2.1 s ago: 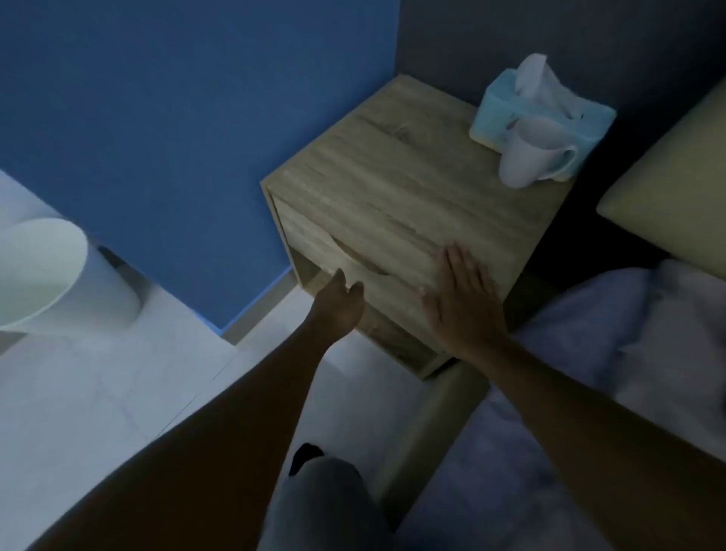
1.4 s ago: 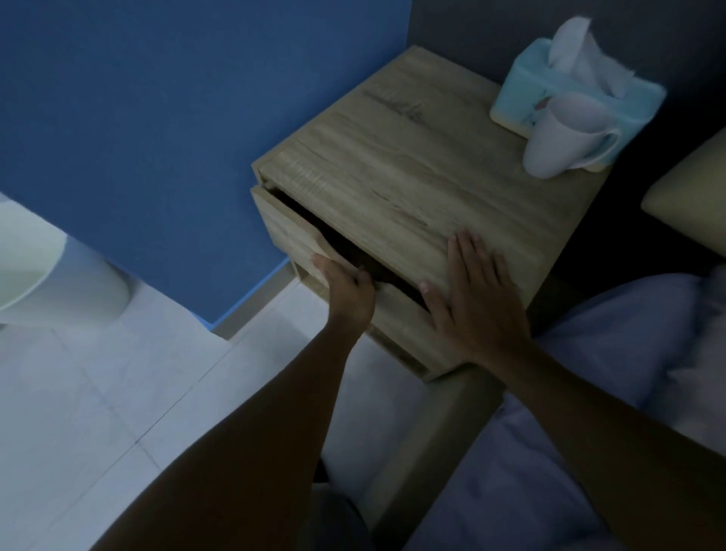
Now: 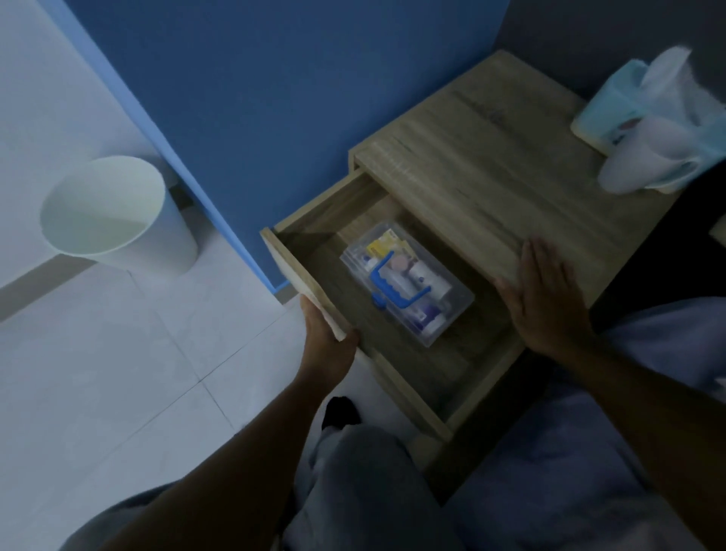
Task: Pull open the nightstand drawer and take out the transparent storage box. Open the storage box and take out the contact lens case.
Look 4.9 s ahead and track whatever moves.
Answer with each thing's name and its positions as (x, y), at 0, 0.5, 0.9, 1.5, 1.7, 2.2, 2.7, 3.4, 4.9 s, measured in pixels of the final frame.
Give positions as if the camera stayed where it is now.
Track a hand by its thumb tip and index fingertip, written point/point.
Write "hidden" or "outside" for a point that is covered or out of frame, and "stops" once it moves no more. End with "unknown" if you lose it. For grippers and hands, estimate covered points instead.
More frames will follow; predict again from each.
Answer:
wooden nightstand drawer: (386, 304) (405, 314) stops
transparent storage box with blue handle: (406, 283) (406, 283) (410, 281) (402, 280) (410, 235) (441, 145) (443, 135) (435, 130) (446, 129)
left hand: (364, 319)/(313, 280) (379, 268)/(364, 227) (379, 253)/(361, 231) (358, 239)/(351, 235) (359, 182)/(342, 174) (399, 75)/(383, 83) (396, 74)/(376, 74) (409, 134)/(409, 150) (412, 183)/(412, 125)
right hand: (502, 279)/(528, 247) (455, 325)/(456, 300) (447, 289)/(449, 296) (448, 297)/(448, 297) (462, 255)/(460, 253) (483, 158)/(487, 167) (494, 138)/(495, 152) (452, 160)/(491, 118) (547, 45)/(535, 38)

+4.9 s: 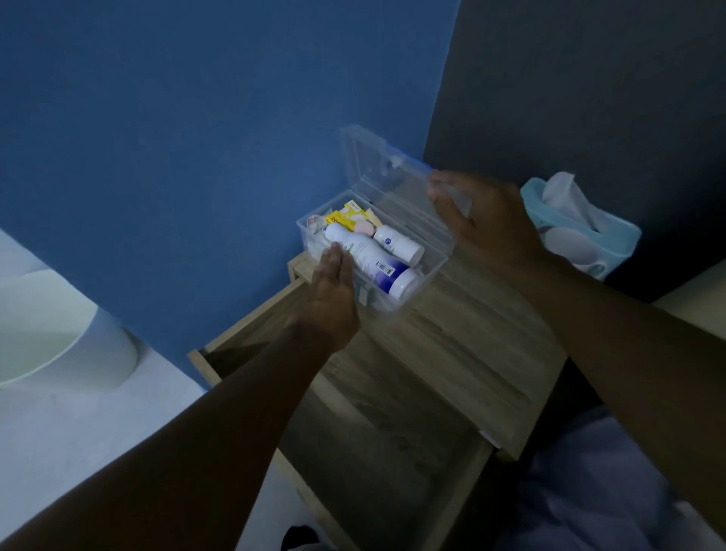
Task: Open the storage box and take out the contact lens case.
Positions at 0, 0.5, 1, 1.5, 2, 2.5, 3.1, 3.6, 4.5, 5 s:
small clear contact lens case: (364, 232) (364, 232) (364, 232) (361, 228) (389, 217) (436, 266) (450, 302) (435, 305) (479, 318) (477, 330)
round pink cap: (364, 228) (364, 228) (364, 228) (361, 225) (389, 214) (439, 263) (459, 298) (443, 302) (513, 346) (510, 354)
left hand: (344, 297)/(340, 245) (336, 304)/(342, 245) (336, 302)/(340, 244) (340, 303)/(337, 247) (340, 303)/(341, 246) (425, 266)/(440, 269) (435, 296)/(460, 298) (435, 303)/(453, 303) (495, 332)/(477, 304) (486, 330)/(480, 311)
right hand: (442, 187)/(434, 178) (480, 235)/(475, 232) (398, 200)/(382, 197) (359, 226)/(356, 223) (388, 221)/(380, 204) (444, 275)/(440, 248) (462, 313)/(450, 267) (438, 312)/(434, 280) (506, 350)/(519, 356) (506, 363)/(514, 343)

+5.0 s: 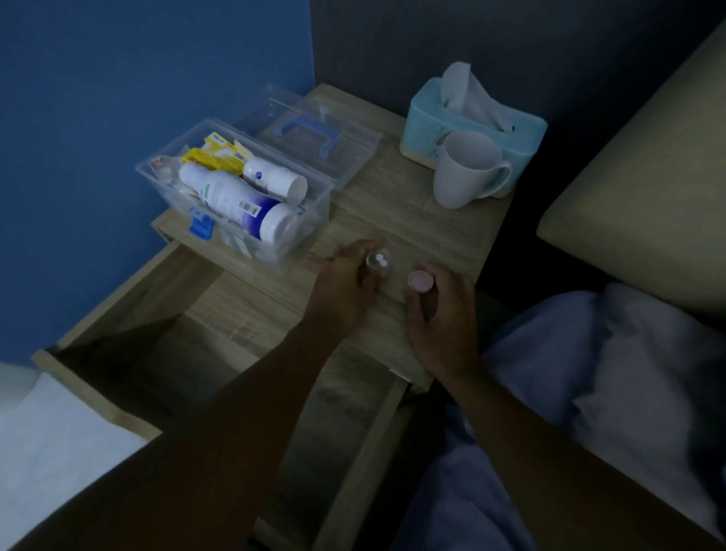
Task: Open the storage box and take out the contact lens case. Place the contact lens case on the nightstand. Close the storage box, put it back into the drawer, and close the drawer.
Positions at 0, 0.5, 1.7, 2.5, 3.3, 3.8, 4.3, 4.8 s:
transparent storage box with blue handle: (236, 191) (236, 191) (236, 191) (236, 191) (236, 191) (236, 191) (235, 187) (222, 181)
white mug: (466, 169) (466, 169) (459, 168) (421, 217) (414, 224) stops
left hand: (385, 260)/(380, 240) (389, 289)/(373, 248) (364, 309)/(336, 263) (363, 308)/(336, 259) (316, 334)/(309, 278) (200, 271)/(148, 198) (215, 268)/(185, 188) (225, 277)/(179, 199)
right hand: (413, 291)/(420, 268) (399, 302)/(418, 261) (446, 197)/(472, 130) (414, 254)/(426, 187) (365, 240)/(397, 157) (323, 153)/(368, 159) (343, 85)/(374, 85) (257, 200)/(275, 159)

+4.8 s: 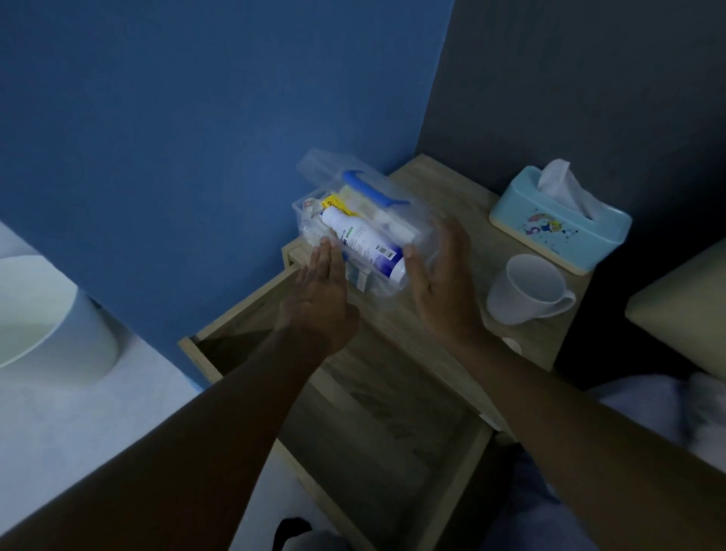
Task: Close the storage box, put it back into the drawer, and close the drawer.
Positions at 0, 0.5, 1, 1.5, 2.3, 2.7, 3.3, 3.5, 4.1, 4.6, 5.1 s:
transparent storage box with blue handle: (365, 227) (369, 228) (368, 227) (369, 228) (370, 231) (368, 235) (344, 338) (337, 377) (346, 390) (345, 386) (336, 399)
left hand: (351, 305)/(332, 236) (344, 277)/(325, 253) (336, 250)/(322, 242) (374, 271)/(361, 251) (312, 199)/(291, 182) (314, 202)/(313, 204) (280, 281)/(256, 278) (280, 318)/(269, 318) (299, 357)/(293, 350) (301, 359)/(292, 344) (278, 420)/(189, 367)
right hand: (407, 249)/(423, 219) (393, 281)/(391, 250) (394, 284)/(393, 251) (394, 283)/(392, 252) (417, 234)/(452, 222) (414, 240)/(438, 237) (400, 363)/(439, 336) (387, 417)/(431, 387) (385, 417)/(424, 396) (383, 414)/(425, 394) (396, 410)/(412, 365)

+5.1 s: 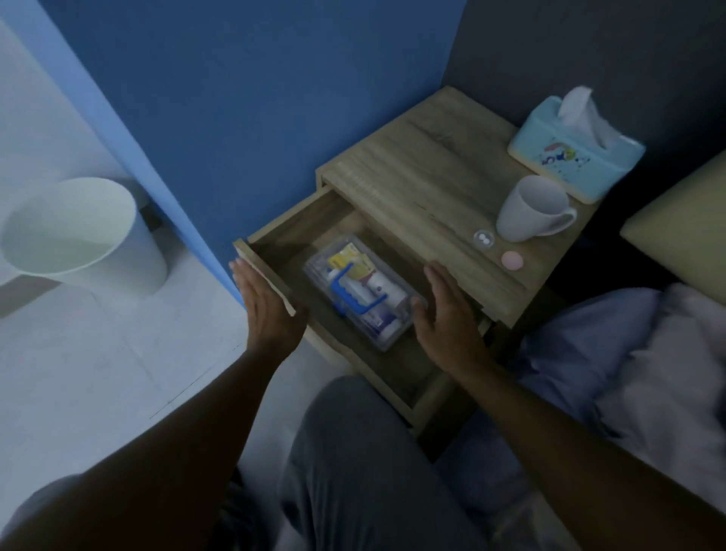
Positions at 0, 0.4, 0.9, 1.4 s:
wooden nightstand drawer: (363, 307) (354, 303) (366, 291) (381, 270)
transparent storage box with blue handle: (364, 291) (364, 291) (387, 270) (405, 256)
left hand: (318, 302)/(248, 257) (335, 328)/(295, 292) (355, 305)/(320, 275) (394, 269)/(358, 245)
right hand: (414, 295)/(428, 264) (476, 318)/(478, 284) (475, 303)/(477, 275) (475, 298)/(479, 271)

